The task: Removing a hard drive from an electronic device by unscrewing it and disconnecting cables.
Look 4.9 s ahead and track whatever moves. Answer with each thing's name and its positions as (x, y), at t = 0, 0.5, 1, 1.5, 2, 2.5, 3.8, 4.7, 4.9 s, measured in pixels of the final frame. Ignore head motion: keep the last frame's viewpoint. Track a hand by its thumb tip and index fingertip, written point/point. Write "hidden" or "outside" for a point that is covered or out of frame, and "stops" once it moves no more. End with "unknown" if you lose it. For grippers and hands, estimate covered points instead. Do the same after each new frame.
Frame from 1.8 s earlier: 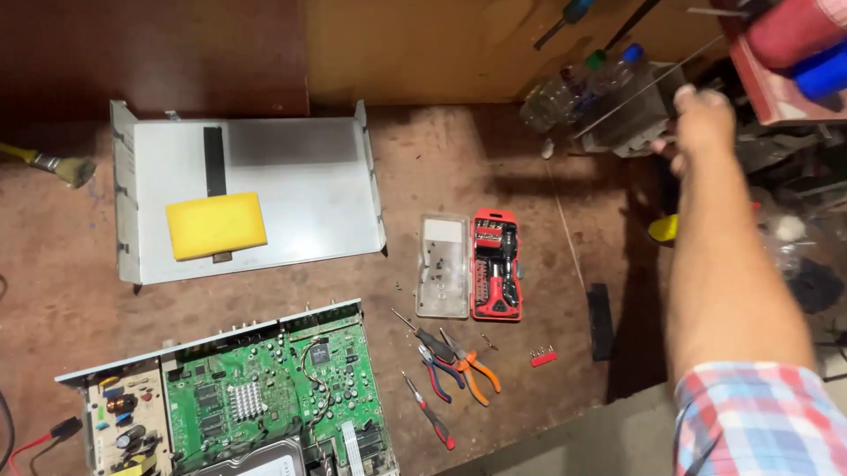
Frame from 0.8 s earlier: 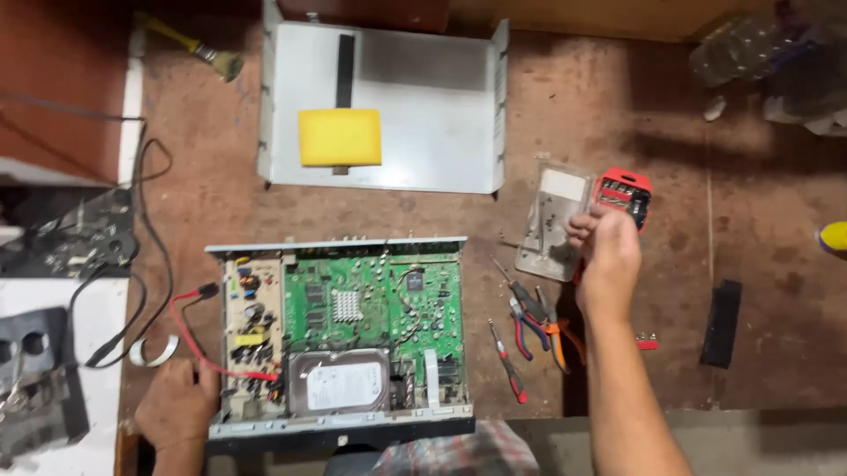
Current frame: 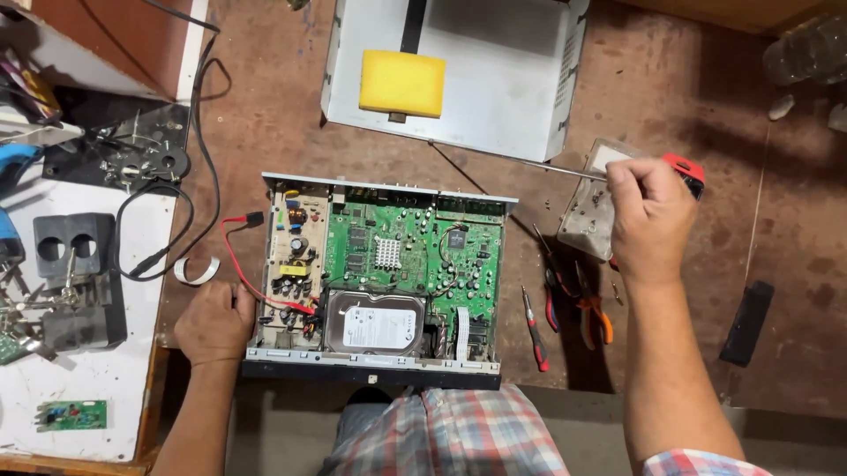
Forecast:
telescopic metal magnetic pickup rod: (536, 164) (504, 128) (384, 86) (480, 102) (581, 286) (525, 289) (378, 367) (366, 339) (331, 337)
left hand: (240, 285)/(231, 301) (244, 286)/(235, 300) (240, 287)/(232, 304) (241, 290)/(233, 306) (237, 287)/(229, 307) (238, 289)/(229, 303) (423, 389)/(432, 354) (337, 324)/(367, 330) (291, 325)/(330, 329)
right hand: (605, 168)/(604, 168) (533, 130)/(526, 129) (403, 122)/(411, 120) (469, 97)/(461, 121) (498, 264)/(492, 260) (447, 284)/(439, 288) (449, 394)/(455, 391) (488, 346)/(487, 348) (513, 317)/(506, 322)

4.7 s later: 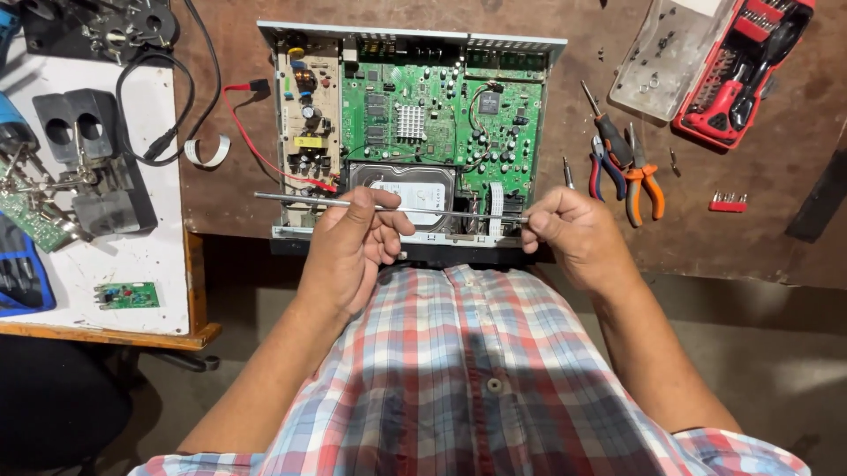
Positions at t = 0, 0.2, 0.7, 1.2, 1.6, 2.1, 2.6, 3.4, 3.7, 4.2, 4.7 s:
telescopic metal magnetic pickup rod: (394, 209) (357, 205) (312, 239) (296, 251) (306, 256) (321, 299) (540, 299) (405, 171) (409, 165) (363, 205) (419, 221)
left hand: (361, 187)/(395, 198) (313, 189)/(356, 198) (283, 221)/(326, 228) (261, 237)/(306, 240) (279, 240)/(314, 250) (339, 286)/(365, 286) (428, 346)/(436, 292) (294, 265)/(303, 240) (286, 258)/(300, 238) (280, 213)/(299, 218) (251, 235)/(273, 224)
right hand: (528, 215)/(526, 219) (557, 182)/(548, 190) (531, 108)/(533, 95) (553, 103)/(562, 97) (689, 55)/(684, 39) (518, 240)/(511, 226) (446, 287)/(435, 271) (355, 168)/(357, 159) (352, 162)/(363, 164) (334, 204)/(334, 203) (366, 221)/(370, 219)

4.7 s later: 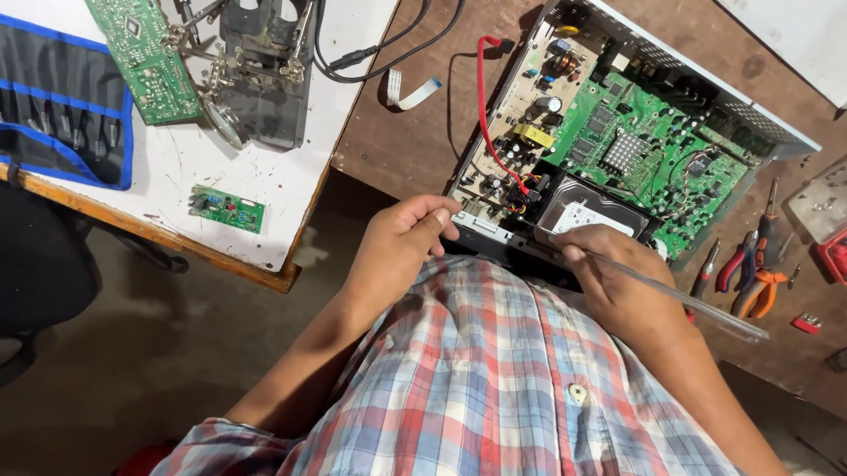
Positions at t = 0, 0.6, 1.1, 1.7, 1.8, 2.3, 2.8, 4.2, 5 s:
telescopic metal magnetic pickup rod: (642, 278) (581, 301) (560, 251) (673, 232) (685, 246) (746, 277) (818, 292) outside outside
left hand: (442, 217)/(462, 211) (457, 225)/(478, 216) (456, 225)/(478, 217) (440, 226)/(461, 216) (440, 226)/(461, 216) (465, 219)/(485, 216) (518, 228)/(534, 225) (774, 258)/(755, 232) (454, 286)/(448, 261)
right hand: (571, 250)/(561, 243) (543, 258)/(535, 253) (524, 232)/(525, 225) (608, 217)/(585, 218) (613, 227)/(590, 232) (646, 260)/(628, 255) (724, 272)/(694, 266) (760, 371)/(773, 359) (722, 280)/(722, 257)

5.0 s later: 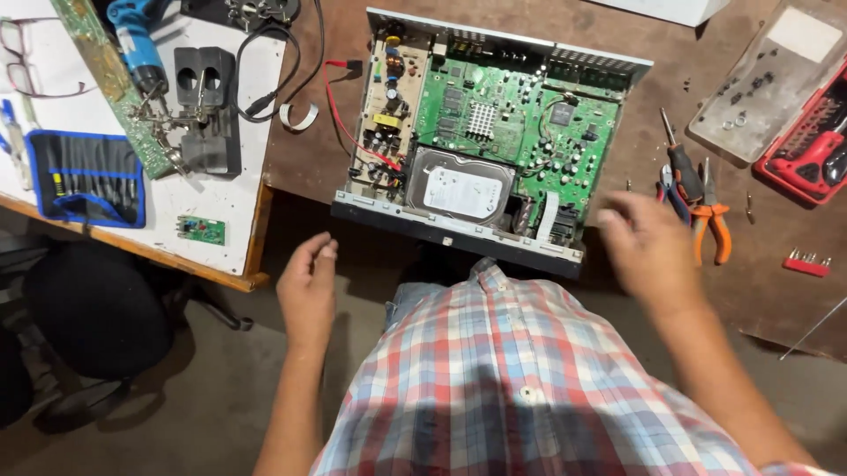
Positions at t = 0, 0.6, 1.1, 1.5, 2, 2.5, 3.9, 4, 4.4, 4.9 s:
small red and black screwdriver: (629, 196) (629, 196) (629, 196) (629, 196) (629, 196) (629, 196) (629, 219) (630, 219) (580, 267) (493, 259)
left hand: (326, 250)/(329, 235) (363, 173)/(359, 161) (327, 122)/(334, 124) (433, 35)/(434, 1) (441, 25)/(428, 29) (381, 141)/(396, 118) (323, 146)/(320, 127) stops
right hand: (607, 216)/(610, 196) (525, 174)/(535, 168) (513, 168)/(530, 163) (519, 170)/(529, 165) (517, 169)/(530, 174) (558, 204)/(564, 199) (625, 243)/(643, 239) (619, 237)/(641, 236) (600, 285)/(598, 276) (518, 272)/(528, 269)

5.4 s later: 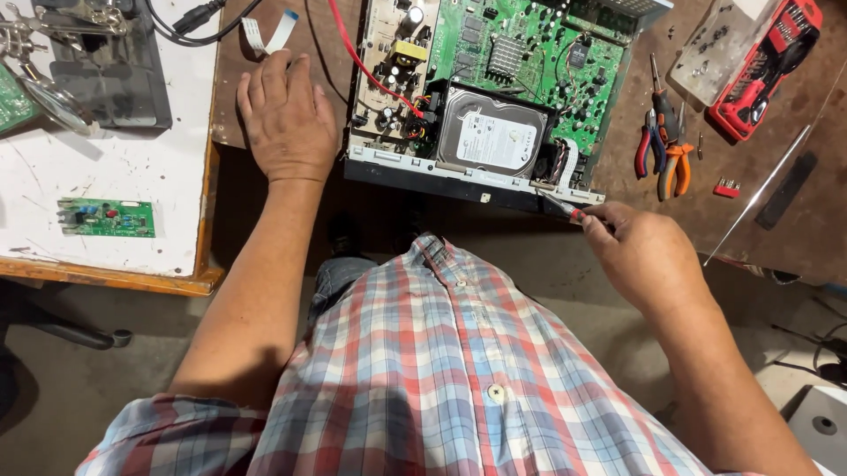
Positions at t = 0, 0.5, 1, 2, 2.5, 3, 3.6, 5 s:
small red and black screwdriver: (577, 214) (576, 201) (571, 201) (566, 196) (565, 199) (562, 202) (548, 194) (562, 197)
right hand: (588, 221)/(593, 230) (589, 207)/(597, 209) (583, 219)/(576, 202) (586, 200)/(597, 211) (575, 198)/(603, 207) (600, 229)/(594, 223) (568, 202)/(602, 198) (600, 201)/(596, 213)

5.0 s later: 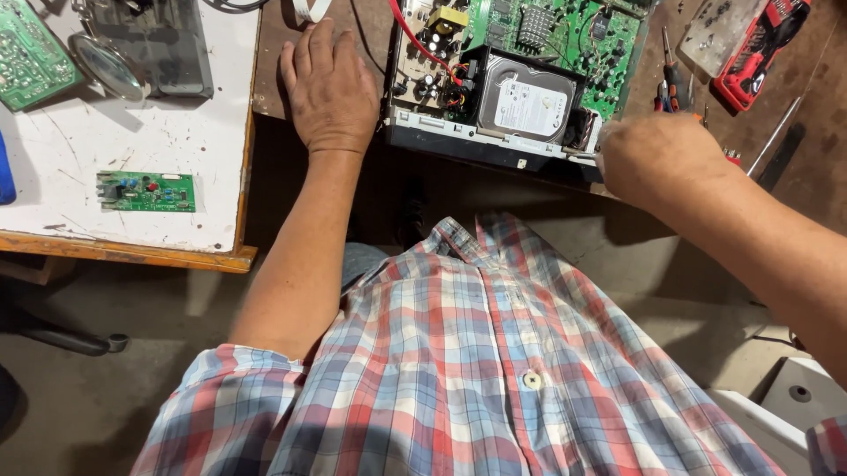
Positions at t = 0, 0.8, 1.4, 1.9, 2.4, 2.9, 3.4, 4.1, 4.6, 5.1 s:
small red and black screwdriver: (597, 157) (597, 157) (594, 149) (600, 150) (634, 165) (657, 200) (660, 204) (579, 186) (522, 148) (524, 143)
left hand: (356, 58)/(349, 33) (355, 58)/(348, 33) (441, 122)/(453, 105) (559, 140)/(557, 145) (576, 140)/(574, 148) (632, 102)/(618, 98) (742, 18)/(723, 14) (471, 194)/(466, 193) (418, 186)/(421, 191) (392, 188)/(397, 193)
right hand: (637, 157)/(630, 172) (641, 160)/(639, 171) (638, 153)/(624, 150) (630, 146)/(614, 144) (641, 180)/(647, 164) (658, 208)/(649, 203) (668, 210)/(651, 207) (595, 196)/(580, 197) (532, 155)/(531, 155) (530, 147)/(536, 152)

